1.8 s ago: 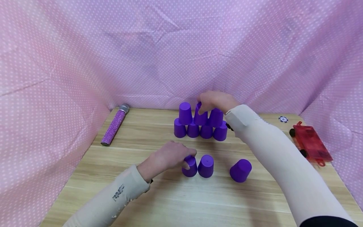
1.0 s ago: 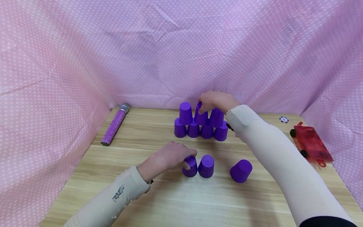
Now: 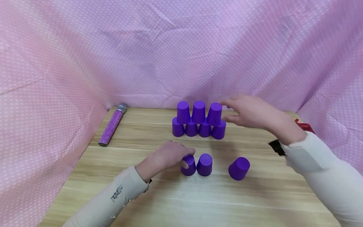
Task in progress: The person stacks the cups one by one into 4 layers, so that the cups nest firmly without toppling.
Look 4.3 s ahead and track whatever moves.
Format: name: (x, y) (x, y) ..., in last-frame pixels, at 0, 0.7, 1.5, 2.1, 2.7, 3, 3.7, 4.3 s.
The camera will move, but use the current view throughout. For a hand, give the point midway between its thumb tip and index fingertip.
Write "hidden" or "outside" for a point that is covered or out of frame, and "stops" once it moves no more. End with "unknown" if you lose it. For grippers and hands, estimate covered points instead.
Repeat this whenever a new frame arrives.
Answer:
purple plastic cup: (188, 165) (188, 165) (188, 165) (186, 158) (179, 106) (184, 94) (189, 94) (189, 95)
left hand: (187, 165) (187, 165) (187, 165) (185, 157) (176, 100) (181, 88) (188, 87) (188, 88)
right hand: (220, 113) (237, 165) (236, 168) stops

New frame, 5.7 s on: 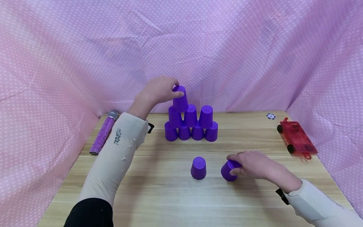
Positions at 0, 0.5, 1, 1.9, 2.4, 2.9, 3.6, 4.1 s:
purple plastic cup: (230, 170) (230, 170) (230, 170) (230, 170) (230, 170) (230, 170) (230, 169) (230, 120)
left hand: (179, 91) (178, 89) (182, 102) (202, 166) (202, 169) stops
right hand: (229, 169) (228, 169) (228, 169) (228, 169) (228, 169) (228, 169) (229, 166) (227, 115)

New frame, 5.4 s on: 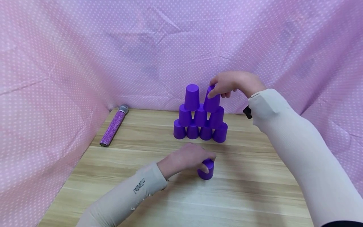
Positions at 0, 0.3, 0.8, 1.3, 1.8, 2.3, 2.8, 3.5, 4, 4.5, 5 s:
purple plastic cup: (206, 169) (206, 169) (206, 169) (206, 169) (206, 169) (206, 169) (203, 142) (192, 86) (199, 72) (204, 72) (204, 74)
left hand: (209, 170) (208, 170) (208, 170) (208, 170) (208, 170) (209, 169) (207, 140) (192, 77) (202, 59) (208, 59) (208, 62)
right hand: (208, 94) (207, 93) (208, 92) (208, 93) (210, 93) (235, 103) (234, 136) (225, 138) (220, 137) stops

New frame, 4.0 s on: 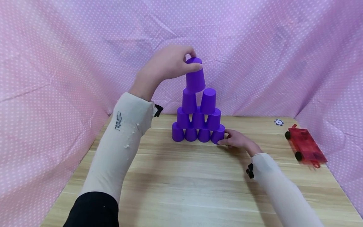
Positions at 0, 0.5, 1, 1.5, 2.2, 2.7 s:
left hand: (197, 63) (203, 63) (203, 66) (204, 67) (204, 67) (201, 58)

